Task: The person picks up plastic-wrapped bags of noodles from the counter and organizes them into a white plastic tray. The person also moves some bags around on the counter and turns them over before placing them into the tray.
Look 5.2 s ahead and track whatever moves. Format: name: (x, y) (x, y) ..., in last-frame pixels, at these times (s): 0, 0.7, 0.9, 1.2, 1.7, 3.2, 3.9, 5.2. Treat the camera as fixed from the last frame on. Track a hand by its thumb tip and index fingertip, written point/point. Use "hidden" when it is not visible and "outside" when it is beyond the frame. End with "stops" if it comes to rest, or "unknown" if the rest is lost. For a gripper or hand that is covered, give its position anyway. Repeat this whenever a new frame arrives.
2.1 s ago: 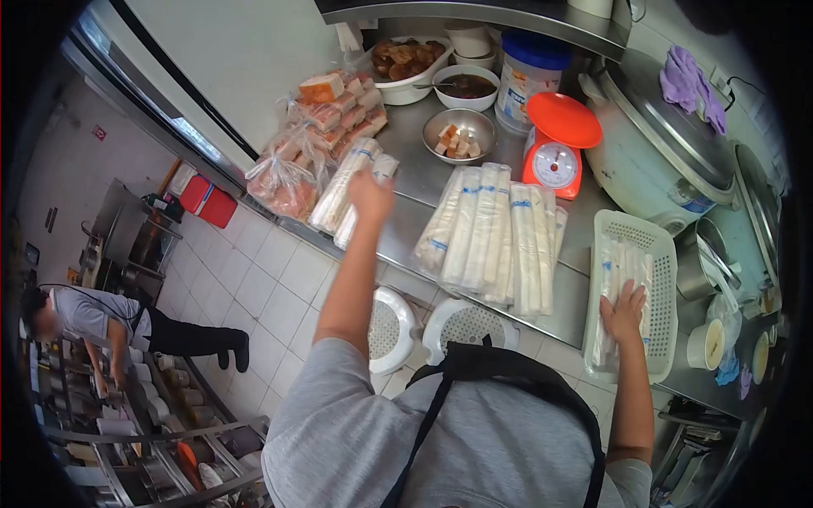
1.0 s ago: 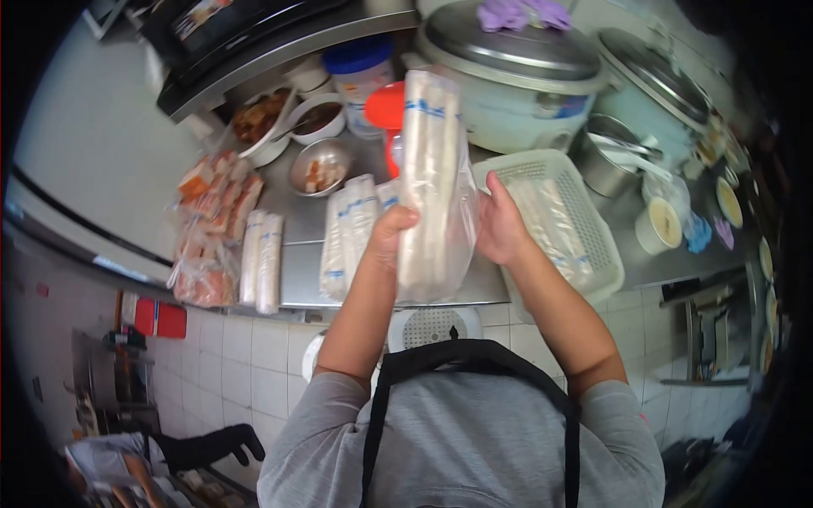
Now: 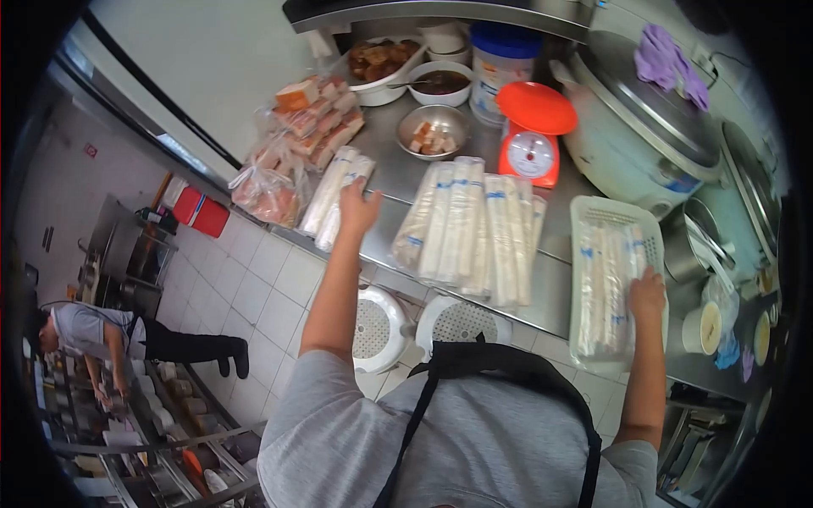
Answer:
plastic-wrapped noodle bag: (327, 190) (331, 185) (323, 165) (478, 199) (603, 290) (588, 286) stops
plastic-wrapped noodle bag: (344, 203) (344, 203) (344, 203) (344, 203) (344, 203) (443, 181) (618, 289) (615, 292)
left hand: (377, 192)/(362, 177) (329, 186)/(332, 191) (316, 174)/(326, 169) (468, 225)/(467, 180) (594, 266)/(604, 229) (452, 194)/(453, 169) (478, 201)/(463, 175) (463, 209)/(480, 191)
right hand: (637, 283)/(651, 269) (553, 224)/(565, 197) (462, 205)/(461, 194) (481, 200)/(476, 192) (611, 283)/(615, 273) (450, 174)/(445, 174) (630, 279)/(630, 268) (523, 203)/(511, 203)

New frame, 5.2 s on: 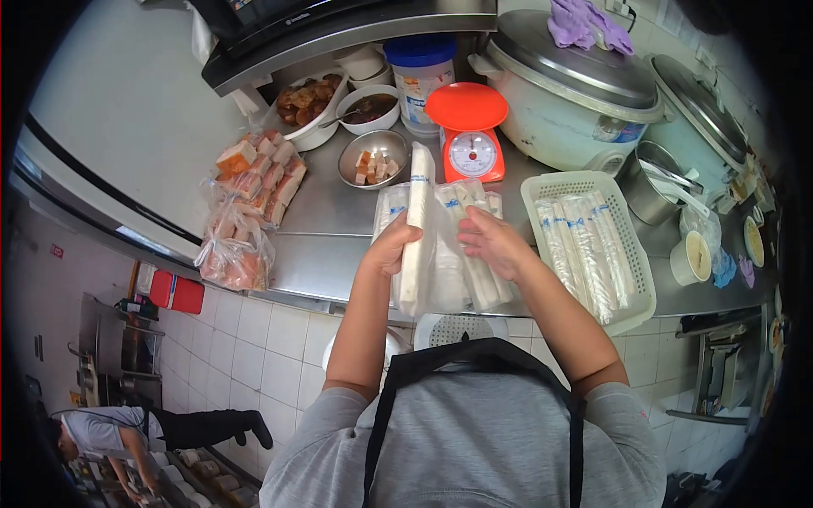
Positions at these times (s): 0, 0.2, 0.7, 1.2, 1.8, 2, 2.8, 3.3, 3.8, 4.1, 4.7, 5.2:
plastic-wrapped noodle bag: (417, 229) (453, 218) (616, 231) (613, 244) (613, 244) (613, 244) (613, 244) (613, 244) (613, 244) (613, 244) hidden hidden
plastic-wrapped noodle bag: (476, 248) (476, 248) (476, 248) (476, 247) (520, 235) (591, 248) (563, 265) stops
plastic-wrapped noodle bag: hidden hidden hidden hidden (489, 239) (489, 239) (489, 239) (480, 240) (484, 240) (496, 235) (602, 233) (600, 251)
left hand: (418, 230)/(430, 206) (456, 230)/(469, 193) (583, 259)/(565, 205) (472, 244)/(439, 222) (519, 237)/(514, 223) (592, 256)/(588, 227) (436, 234)/(424, 219) (477, 245)/(474, 244) (482, 243)/(488, 255) (492, 235)/(493, 230) (526, 222)/(511, 199) (444, 244)/(429, 234)
right hand: (474, 207)/(463, 209) (496, 195)/(458, 210) (628, 216)/(625, 205) (590, 223)/(585, 209) (533, 249)/(534, 225) (598, 262)/(602, 237) (581, 271)/(590, 248) (483, 242)/(501, 237) (482, 252)/(490, 253) (497, 254)/(502, 242) (611, 226)/(612, 220) (581, 228)/(588, 209)

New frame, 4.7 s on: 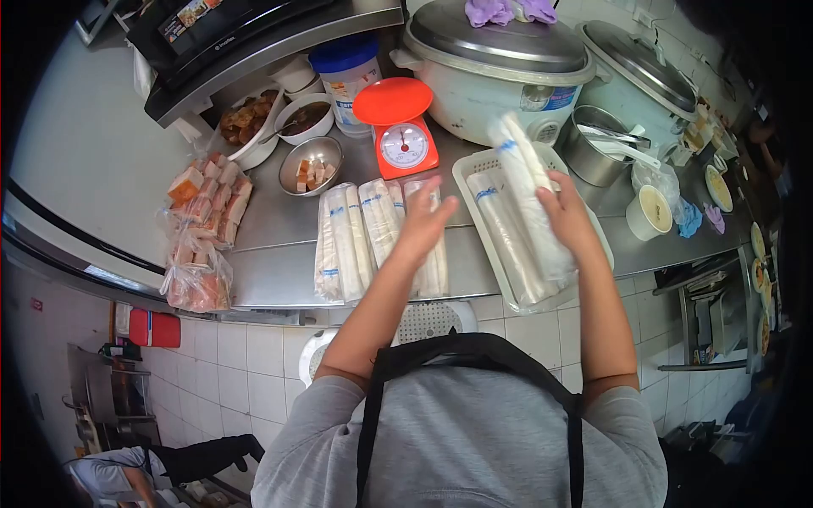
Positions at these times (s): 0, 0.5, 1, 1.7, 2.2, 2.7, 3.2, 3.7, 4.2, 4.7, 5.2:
plastic-wrapped noodle bag: (533, 198) (539, 218) (539, 218) (539, 218) (539, 218) (539, 218) hidden hidden hidden hidden hidden
plastic-wrapped noodle bag: (384, 231) (388, 237) (397, 229) (573, 193) (565, 208) (565, 208) (565, 208) (565, 208) (565, 208) (565, 208) hidden
plastic-wrapped noodle bag: (347, 240) (347, 240) (347, 240) (350, 239) (354, 242) (379, 221) (518, 213) (509, 231) stops
plastic-wrapped noodle bag: hidden hidden hidden (390, 236) (390, 236) (390, 236) (390, 236) (397, 238) (404, 233) (472, 194) (544, 218)
left hand: (452, 200)/(437, 181) (382, 236)/(367, 229) (391, 225)/(397, 225) (368, 212)/(345, 197) (359, 252)/(337, 247) (382, 241)/(381, 216) (444, 228)/(423, 202) (411, 244)/(380, 232) (409, 232)/(410, 226) (460, 204)/(461, 185) (454, 228)/(417, 220)
right hand: (543, 190)/(545, 184) (511, 197)/(517, 177) (402, 220)/(405, 218) (581, 179)/(585, 169) (504, 184)/(502, 168) (375, 219)/(376, 224) (526, 207)/(536, 187) (516, 227)/(531, 211) (439, 242)/(455, 200) (488, 205)/(490, 179) (554, 219)/(564, 200)

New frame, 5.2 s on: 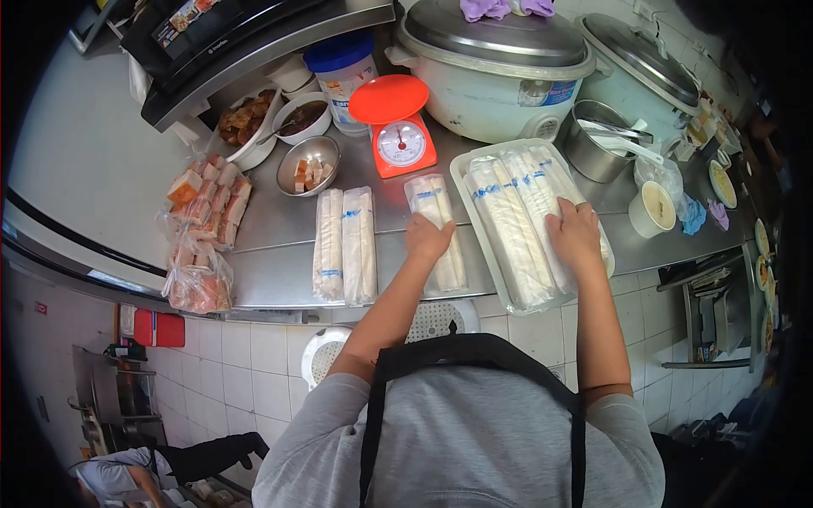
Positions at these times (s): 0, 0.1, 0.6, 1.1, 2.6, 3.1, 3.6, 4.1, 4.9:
plastic-wrapped noodle bag: (436, 231) (441, 230) (454, 236) (466, 207) (341, 265) (341, 265) (341, 265) (349, 258) (373, 258)
plastic-wrapped noodle bag: (360, 245) (360, 245) (360, 245) (360, 245) (366, 241) (370, 238) (377, 239) stops
left hand: (452, 227)/(415, 219) (460, 229)/(419, 213) (454, 226)/(451, 223) (451, 214)/(439, 181) (343, 257)/(347, 253) (348, 252)/(354, 245) (335, 258)/(334, 255) (332, 261)/(324, 258) (425, 248)/(440, 253)
right hand: (553, 218)/(564, 198) (552, 220)/(564, 201) (515, 218)/(532, 181) (450, 227)/(453, 216) (362, 246)/(366, 251) (361, 247)/(370, 244) (376, 248)/(387, 241) (420, 254)/(445, 213) (422, 262)/(452, 218)

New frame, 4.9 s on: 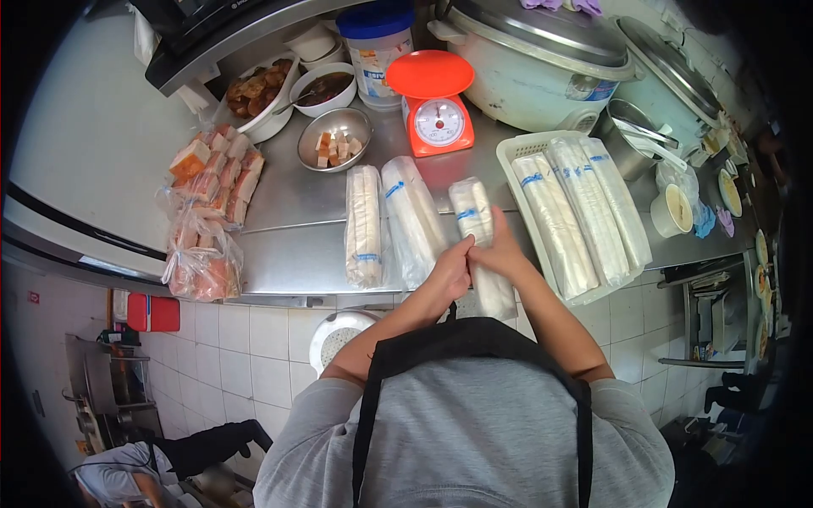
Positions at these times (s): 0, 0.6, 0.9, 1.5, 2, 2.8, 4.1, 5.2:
plastic-wrapped noodle bag: (483, 248) (567, 206) (597, 209) (613, 202) (599, 187) (568, 209) (561, 212) hidden
plastic-wrapped noodle bag: (414, 221) (414, 221) (414, 221) (414, 221) (414, 221) (414, 221) (452, 186) (572, 210)
left hand: (471, 235)/(484, 240) (527, 200)/(535, 190) (563, 191)/(574, 193) (552, 183)/(575, 187) (565, 187)/(576, 177) (572, 204)/(573, 178) (457, 193)/(475, 188) (517, 187)/(499, 153)
right hand: (469, 249)/(498, 205) (540, 206)/(548, 186) (565, 250)/(583, 199) (571, 262)/(578, 200) (588, 216)/(585, 196) (558, 254)/(581, 207) (468, 191)/(471, 184) (587, 218)/(598, 179)

